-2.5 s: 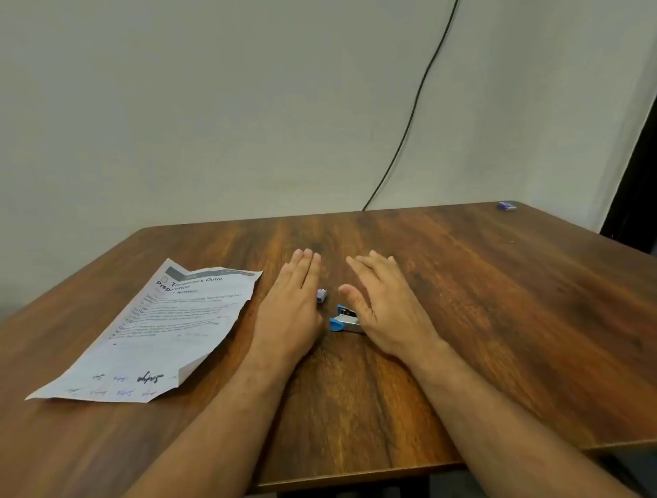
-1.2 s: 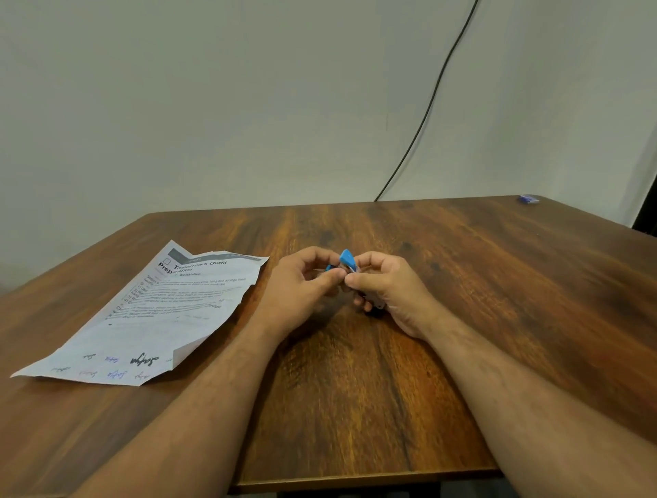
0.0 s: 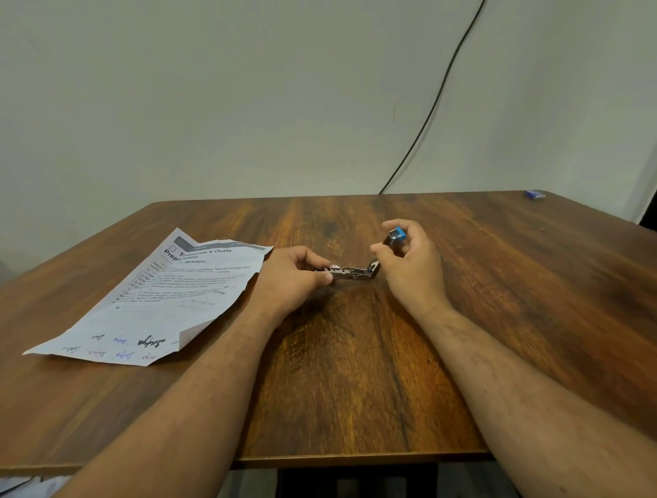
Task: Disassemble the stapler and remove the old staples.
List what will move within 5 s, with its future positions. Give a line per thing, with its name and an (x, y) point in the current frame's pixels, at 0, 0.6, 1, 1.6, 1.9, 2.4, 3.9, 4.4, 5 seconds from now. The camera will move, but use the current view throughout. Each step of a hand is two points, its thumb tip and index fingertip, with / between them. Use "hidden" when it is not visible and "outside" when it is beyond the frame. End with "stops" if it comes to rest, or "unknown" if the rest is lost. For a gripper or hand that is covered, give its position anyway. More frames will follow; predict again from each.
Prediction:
small blue and metal stapler: (361, 271) (361, 278) (359, 280) (424, 278) (422, 277) (421, 278) (338, 266) stops
left hand: (329, 278)/(329, 269) (319, 280)/(334, 271) (324, 292)/(337, 274) (337, 298)/(331, 286) (337, 298)/(329, 286) (338, 298)/(329, 288) (323, 267)/(313, 249) (324, 262)/(317, 256) (326, 266)/(315, 243)
right hand: (377, 245)/(383, 224) (406, 271)/(389, 275) (396, 270)/(377, 266) (333, 275)/(347, 283) (342, 279)/(346, 283) (355, 279)/(340, 282) (359, 263)/(337, 260) (355, 260)/(337, 259) (354, 264)/(328, 254)

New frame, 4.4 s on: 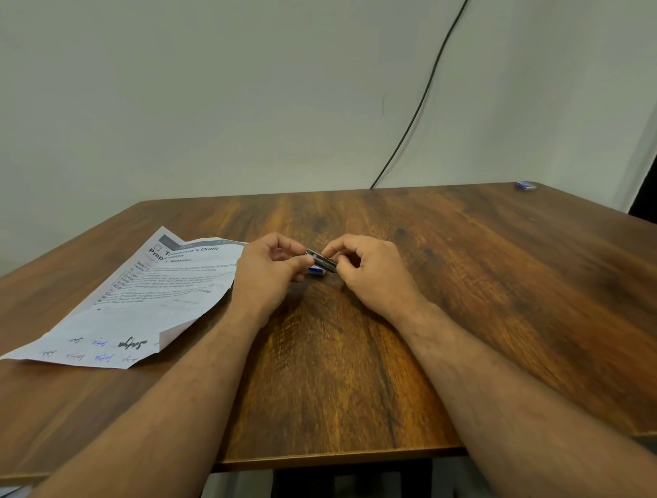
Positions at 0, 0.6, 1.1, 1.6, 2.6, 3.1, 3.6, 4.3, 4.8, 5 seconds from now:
small blue and metal stapler: (323, 261) (326, 266) (324, 264) (337, 267) (332, 247) (334, 255) (340, 267) (346, 268) (343, 273) (336, 278)
left hand: (310, 258)/(302, 252) (312, 262)/(300, 239) (305, 261)/(307, 240) (315, 271)/(312, 258) (320, 264)/(321, 230) (322, 261)/(324, 249) (311, 255)/(321, 252) (324, 260)/(320, 267) (315, 256)/(318, 259) (300, 277)/(322, 244)
right hand: (340, 256)/(322, 255) (340, 260)/(314, 250) (347, 261)/(321, 250) (353, 264)/(339, 263) (350, 252)/(342, 232) (351, 255)/(344, 251) (345, 274)/(338, 257) (383, 263)/(358, 246) (373, 253)/(357, 249) (349, 269)/(334, 266)

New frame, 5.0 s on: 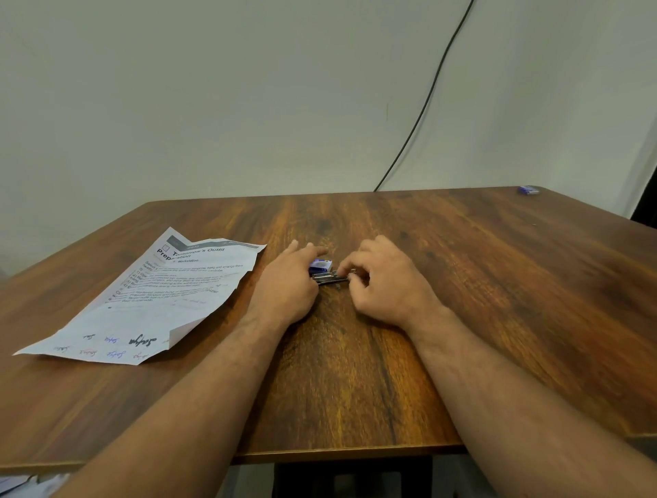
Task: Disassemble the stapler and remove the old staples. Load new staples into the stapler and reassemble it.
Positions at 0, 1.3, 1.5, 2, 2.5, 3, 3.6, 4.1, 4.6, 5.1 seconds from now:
left hand: (305, 278)/(326, 246) (329, 273)/(330, 252) (327, 281)/(330, 259) (294, 269)/(322, 249) (315, 270)/(333, 256) (316, 247)/(302, 242) (309, 251)/(303, 244) (312, 253)/(304, 238) (308, 254)/(299, 244) (315, 261)/(309, 247)
right hand: (353, 271)/(339, 269) (367, 258)/(359, 255) (372, 257)/(357, 265) (355, 260)/(347, 281) (340, 254)/(342, 279) (350, 266)/(345, 281) (345, 267)/(342, 282) (327, 271)/(329, 287) (359, 269)/(340, 265) (341, 261)/(346, 259)

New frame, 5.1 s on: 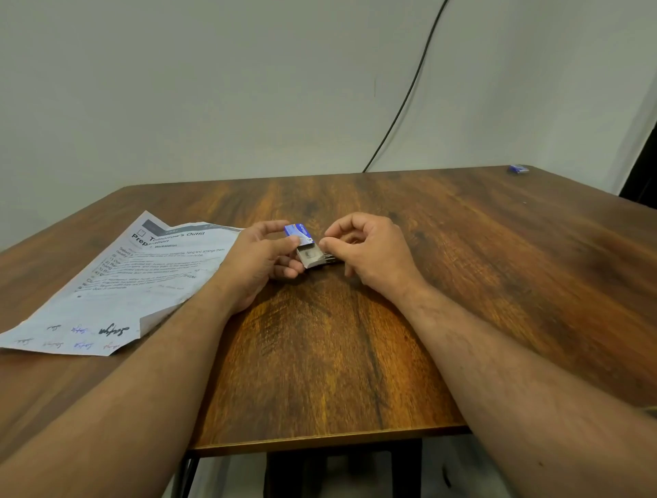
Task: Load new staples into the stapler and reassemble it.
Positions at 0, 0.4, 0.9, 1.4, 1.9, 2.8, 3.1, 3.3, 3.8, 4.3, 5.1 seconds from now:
left hand: (298, 241)/(292, 228) (300, 244)/(308, 237) (297, 246)/(310, 239) (295, 247)/(303, 238) (295, 246)/(301, 236) (300, 249)/(299, 235) (299, 251)/(297, 236) (297, 246)/(297, 235) (295, 241)/(294, 224) stops
right hand: (325, 241)/(329, 238) (323, 239)/(316, 235) (307, 250)/(297, 228) (313, 255)/(311, 258) (319, 254)/(310, 254) (320, 265)/(313, 264) (317, 274)/(310, 269) (316, 258)/(311, 256) (332, 236)/(329, 233) (344, 238)/(332, 244) (306, 267)/(297, 254)

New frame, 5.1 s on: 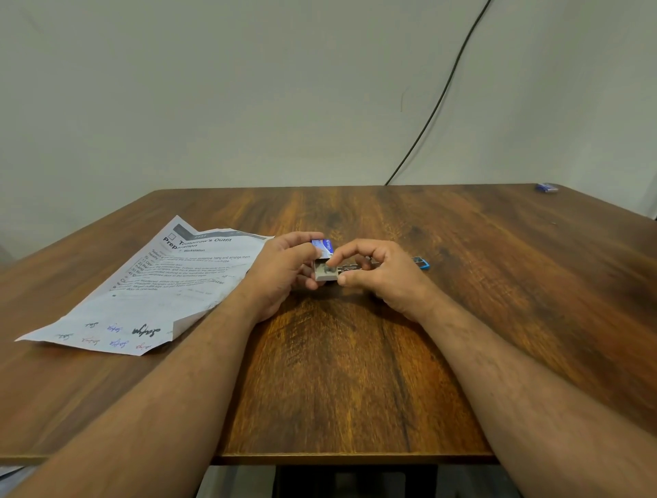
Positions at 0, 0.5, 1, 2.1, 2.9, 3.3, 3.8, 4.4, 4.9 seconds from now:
small blue and white staple box: (323, 257) (323, 256) (322, 255) (325, 259) (326, 261) (325, 257) (322, 248) (333, 245) (333, 246)
left hand: (318, 251)/(326, 238) (317, 252)/(325, 238) (316, 250)/(323, 236) (322, 254)/(331, 239) (323, 256)/(332, 240) (321, 252)/(325, 236) (321, 250)/(325, 225) (330, 273)/(336, 222) (333, 273)/(339, 229)
right hand: (335, 278)/(327, 265) (341, 273)/(335, 271) (342, 269)/(327, 273) (333, 282)/(322, 275) (341, 282)/(329, 286) (340, 272)/(338, 260) (329, 268)/(340, 267) (336, 265)/(345, 281) (336, 256)/(339, 276)

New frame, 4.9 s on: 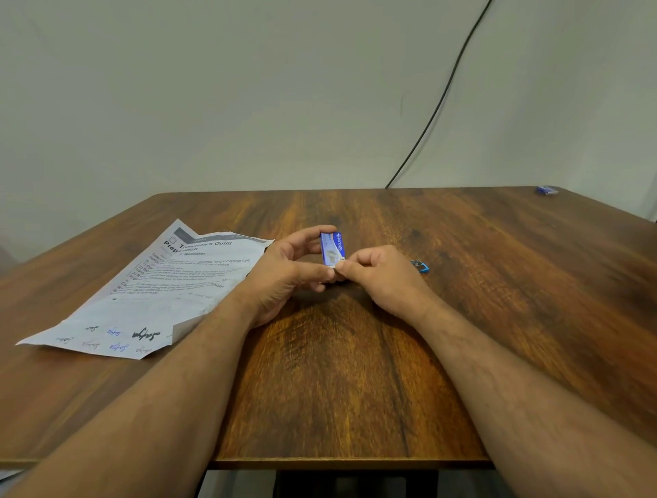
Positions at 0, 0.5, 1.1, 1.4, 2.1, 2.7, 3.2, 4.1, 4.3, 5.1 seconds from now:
small blue and metal stapler: (420, 267) (420, 267) (420, 267) (420, 267) (420, 267) (420, 267) (420, 267) (342, 277) (341, 278) (348, 279)
small blue and white staple box: (333, 249) (309, 257) (320, 265) (320, 265) (320, 265) (320, 265) (320, 265) hidden hidden hidden
short silver strip of staples: hidden hidden hidden hidden (342, 251) (341, 253) (350, 255) (352, 272) (350, 274) hidden
left hand: (333, 277)/(338, 233) (324, 252)/(296, 240) (339, 258)/(348, 242) (350, 263)/(354, 253) (336, 254)/(342, 255) (338, 253)/(345, 257) (316, 255)/(331, 249) (334, 277)/(348, 264) (336, 277)/(347, 265) (336, 280)/(345, 271)
right hand: (336, 260)/(339, 280) (377, 271)/(360, 274) (358, 249)/(357, 239) (350, 248)/(349, 252) (345, 256)/(345, 247) (345, 258)/(340, 246) (352, 253)/(348, 249) (356, 265)/(348, 263) (357, 268)/(349, 266) (364, 270)/(353, 269)

